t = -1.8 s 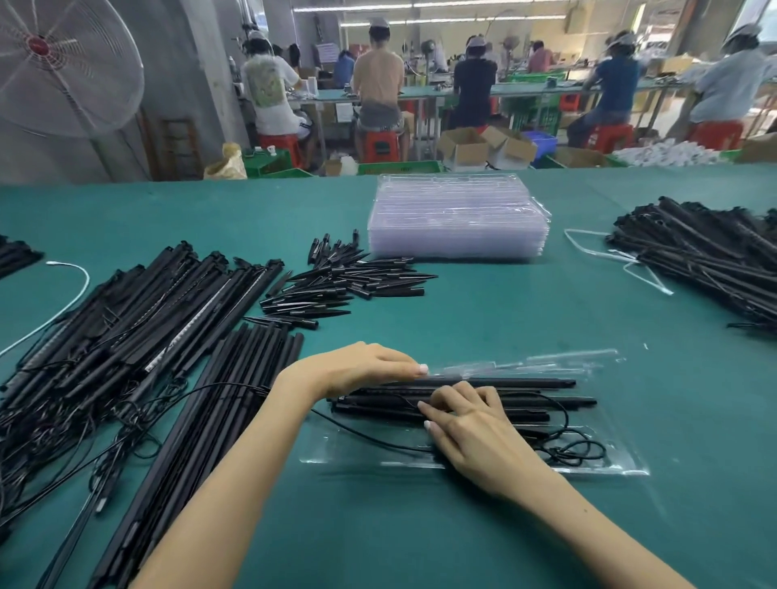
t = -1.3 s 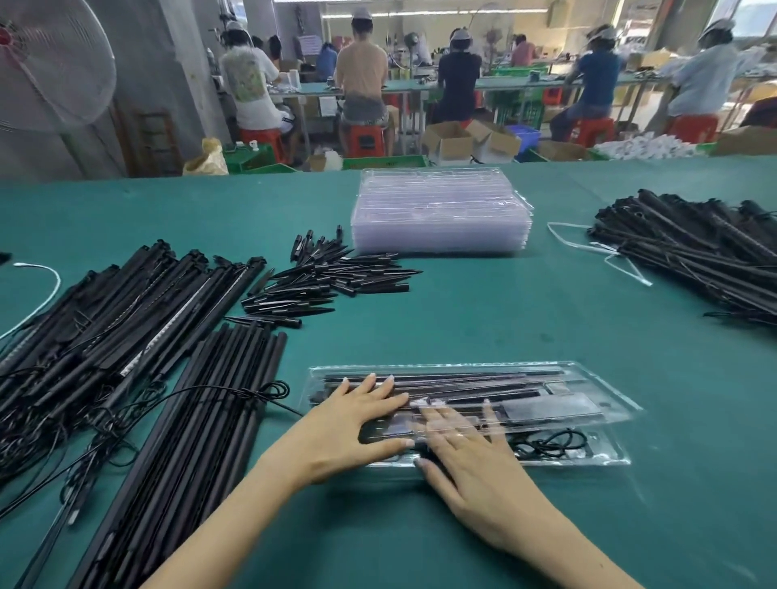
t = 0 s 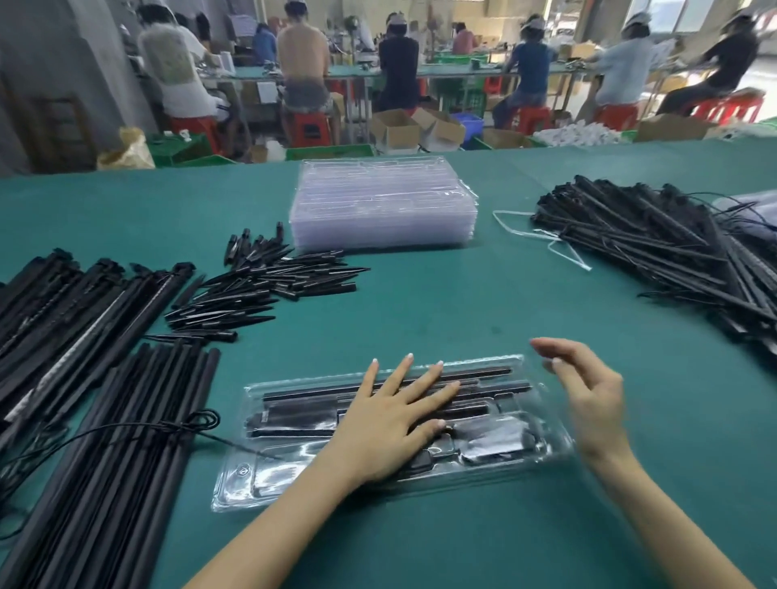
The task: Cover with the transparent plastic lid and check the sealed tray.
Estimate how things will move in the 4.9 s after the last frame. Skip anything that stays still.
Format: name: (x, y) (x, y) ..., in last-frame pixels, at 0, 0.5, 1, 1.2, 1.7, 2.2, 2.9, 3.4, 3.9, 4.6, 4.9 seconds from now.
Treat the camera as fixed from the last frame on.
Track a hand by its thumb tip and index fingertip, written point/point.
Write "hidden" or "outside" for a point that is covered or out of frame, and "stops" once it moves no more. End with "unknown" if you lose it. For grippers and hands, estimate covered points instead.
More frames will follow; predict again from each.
clear plastic clamshell tray with black parts: (395, 427) (389, 428) (388, 429) (389, 430) (389, 428) (392, 431) (396, 425) (394, 425) (384, 417) (394, 385) (394, 398)
left hand: (443, 417)/(458, 377) (438, 412)/(450, 369) (439, 410)/(454, 368) (439, 408)/(453, 369) (438, 409)/(452, 370) (441, 417)/(457, 377) (375, 365)/(387, 334) (372, 384)/(402, 359) (387, 390)/(357, 378) (383, 363)/(358, 355) (377, 372)/(339, 352)
right hand: (553, 364)/(531, 346) (543, 423)/(556, 442) (536, 422)/(548, 441) (534, 416)/(552, 438) (542, 419)/(557, 434) (546, 444)/(570, 453) (541, 441)/(561, 453) (400, 511)/(392, 443) (417, 453)/(456, 455) (404, 354)/(405, 370) (398, 369)/(406, 380)

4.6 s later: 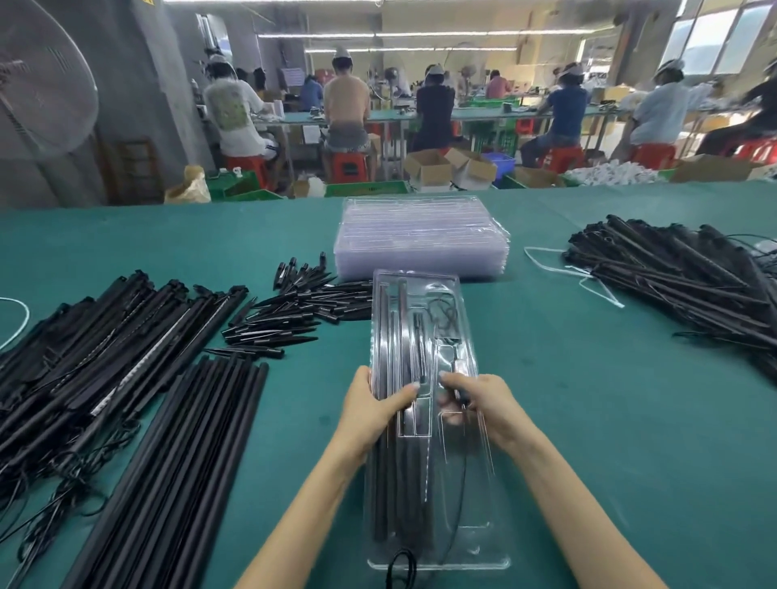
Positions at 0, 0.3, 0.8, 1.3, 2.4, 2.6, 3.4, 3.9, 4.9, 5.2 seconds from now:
clear plastic clamshell tray with black parts: (427, 407) (427, 419) (422, 416) (426, 408) (390, 392) (384, 386) (381, 391) (384, 391) (372, 370) (380, 386)
left hand: (418, 385)/(395, 377) (413, 392)/(376, 373) (407, 391)/(370, 374) (425, 418)/(409, 395) (392, 402)/(367, 378) (390, 397)/(357, 376) (388, 399)/(362, 381) (392, 396)/(362, 373) (386, 387)/(327, 364) (390, 395)/(344, 368)
right hand: (437, 378)/(437, 393) (431, 392)/(438, 403) (425, 387)/(428, 401) (437, 370)/(437, 386) (438, 485)/(439, 494) (434, 482)/(440, 495) (432, 482)/(440, 495) (428, 497)/(441, 501) (444, 471)/(462, 485) (437, 478)/(444, 488)

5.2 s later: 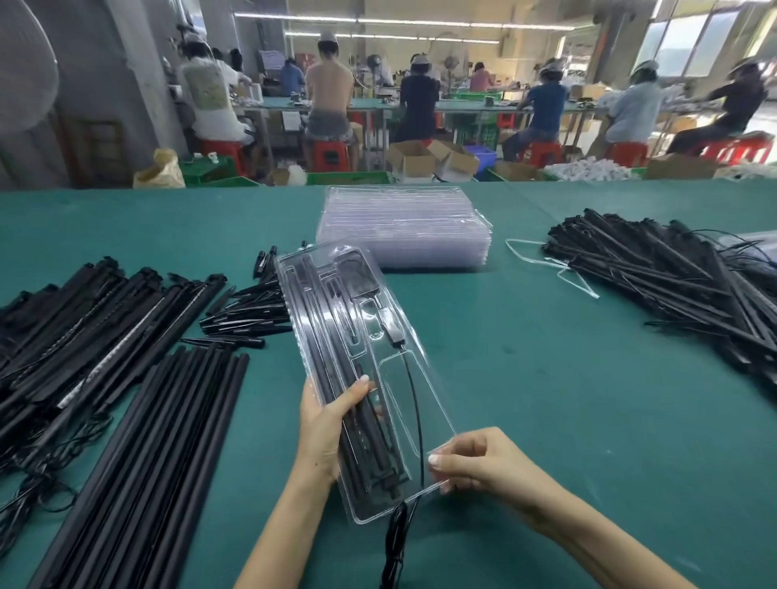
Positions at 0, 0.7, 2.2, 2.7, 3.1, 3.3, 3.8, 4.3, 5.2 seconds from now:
clear plastic clamshell tray with black parts: (364, 374) (367, 380) (355, 373) (355, 382) (368, 399) (372, 405) (379, 405) (444, 420) (627, 377)
left hand: (374, 383)/(327, 357) (369, 386)/(331, 372) (364, 379)/(303, 361) (360, 382)/(306, 371) (366, 397)/(345, 397) (377, 399)/(346, 392) (384, 404)/(356, 393) (443, 458)/(429, 420) (666, 408)/(603, 382)
right hand: (421, 463)/(428, 472) (418, 460)/(424, 481) (437, 467)/(440, 457) (436, 464)/(448, 452) (441, 475)/(438, 463) (432, 463)/(439, 470) (431, 510)/(429, 492) (469, 436)/(461, 436) (714, 370)/(722, 391)

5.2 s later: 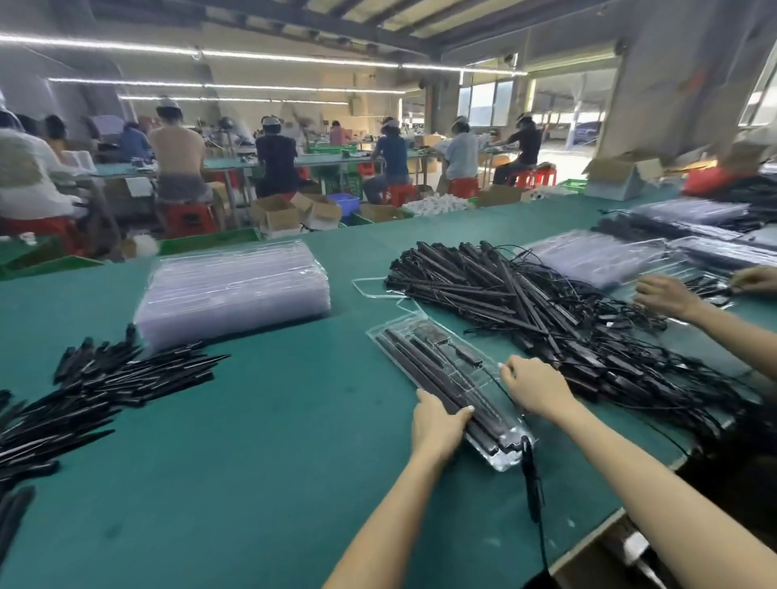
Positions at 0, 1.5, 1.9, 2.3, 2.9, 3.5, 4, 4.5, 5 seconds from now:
clear plastic clamshell tray with black parts: (449, 385) (380, 340) stops
clear plastic clamshell tray: hidden (231, 268) (235, 274) (238, 273) (221, 271) (250, 449) (259, 482) (259, 478) (260, 473)
left hand: (470, 405)/(429, 396) (280, 453)/(265, 420) (253, 392)/(250, 367) (277, 428)/(266, 401) (232, 385)/(213, 363) (150, 459)/(148, 430) (205, 510)/(207, 458) (206, 477)/(201, 436) (202, 474)/(194, 432)
right hand: (502, 362)/(513, 377) (222, 317)/(217, 287) (247, 309)/(233, 298) (242, 295)/(240, 293) (225, 274)/(230, 281) (259, 527)/(264, 530) (262, 470)/(254, 427) (266, 469)/(256, 430) (263, 455)/(251, 416)

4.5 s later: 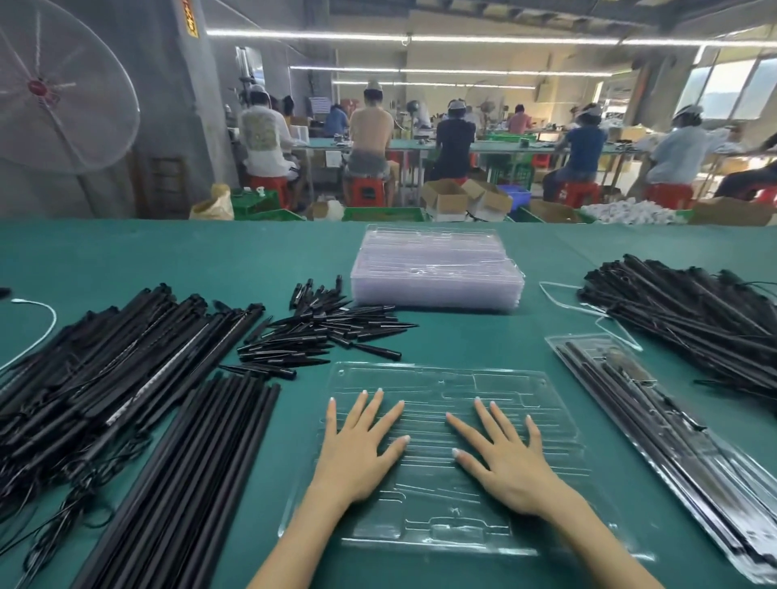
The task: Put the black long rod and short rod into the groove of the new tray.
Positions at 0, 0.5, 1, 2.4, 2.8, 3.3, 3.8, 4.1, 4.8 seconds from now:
long black rods: hidden hidden (190, 494) (431, 427) (428, 443) stops
short black pointed rods: hidden hidden hidden (264, 371) (264, 371) (264, 371) (264, 371) (264, 371) (285, 359)
left hand: (404, 434)/(401, 395) (401, 430)/(396, 389) (278, 384)/(260, 373) (350, 409)/(328, 416) (356, 424)/(343, 437) (358, 431)/(342, 441) (353, 431)/(339, 439) (352, 425)/(341, 435) (284, 374)/(293, 360)
right hand: (455, 449)/(449, 408) (455, 436)/(450, 395) (454, 436)/(451, 395) (505, 443)/(500, 435) (501, 451)/(504, 445) (489, 460)/(476, 454) (517, 428)/(520, 447) (507, 437)/(510, 454) (502, 437)/(507, 456)

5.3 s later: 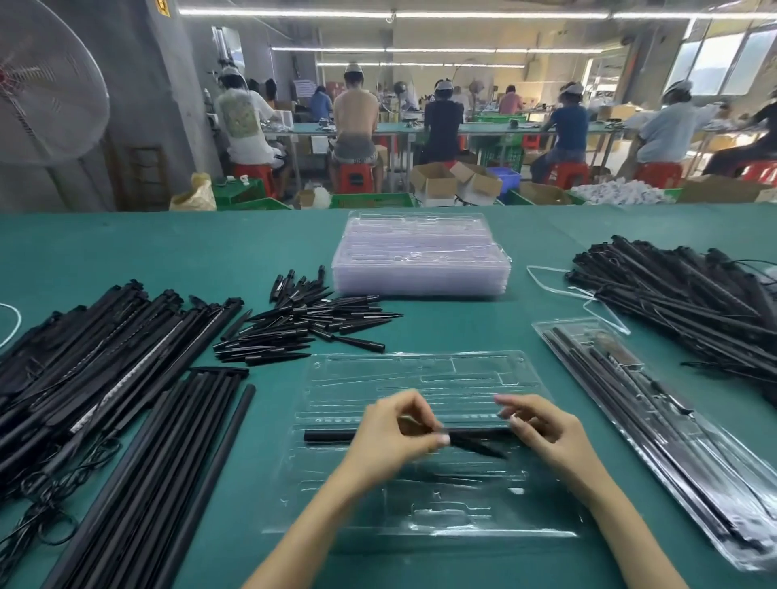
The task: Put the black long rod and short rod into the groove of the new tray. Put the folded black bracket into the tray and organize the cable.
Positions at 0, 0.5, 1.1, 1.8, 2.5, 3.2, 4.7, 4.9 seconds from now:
long black rods: (413, 436) (415, 436) (413, 435) (412, 435) (443, 435) (426, 439) stops
short black pointed rods: (464, 442) (454, 416) (491, 492) (492, 472) (483, 477) stops
folded black bracket with cable: hidden hidden hidden hidden (118, 378) (103, 396) (224, 441) (213, 467)
left hand: (447, 439)/(432, 427) (449, 398)/(439, 381) (511, 473)/(499, 444) (484, 458)/(487, 454) (363, 399)/(368, 380) (153, 404)/(137, 384) (242, 425)/(246, 411) (237, 444)/(219, 477)
right hand: (505, 425)/(493, 405) (506, 418)/(492, 441) (525, 398)/(502, 419) (513, 405)/(500, 428) (528, 394)/(505, 426) (314, 429)/(318, 458) (271, 374)/(253, 397) (262, 374)/(250, 399)

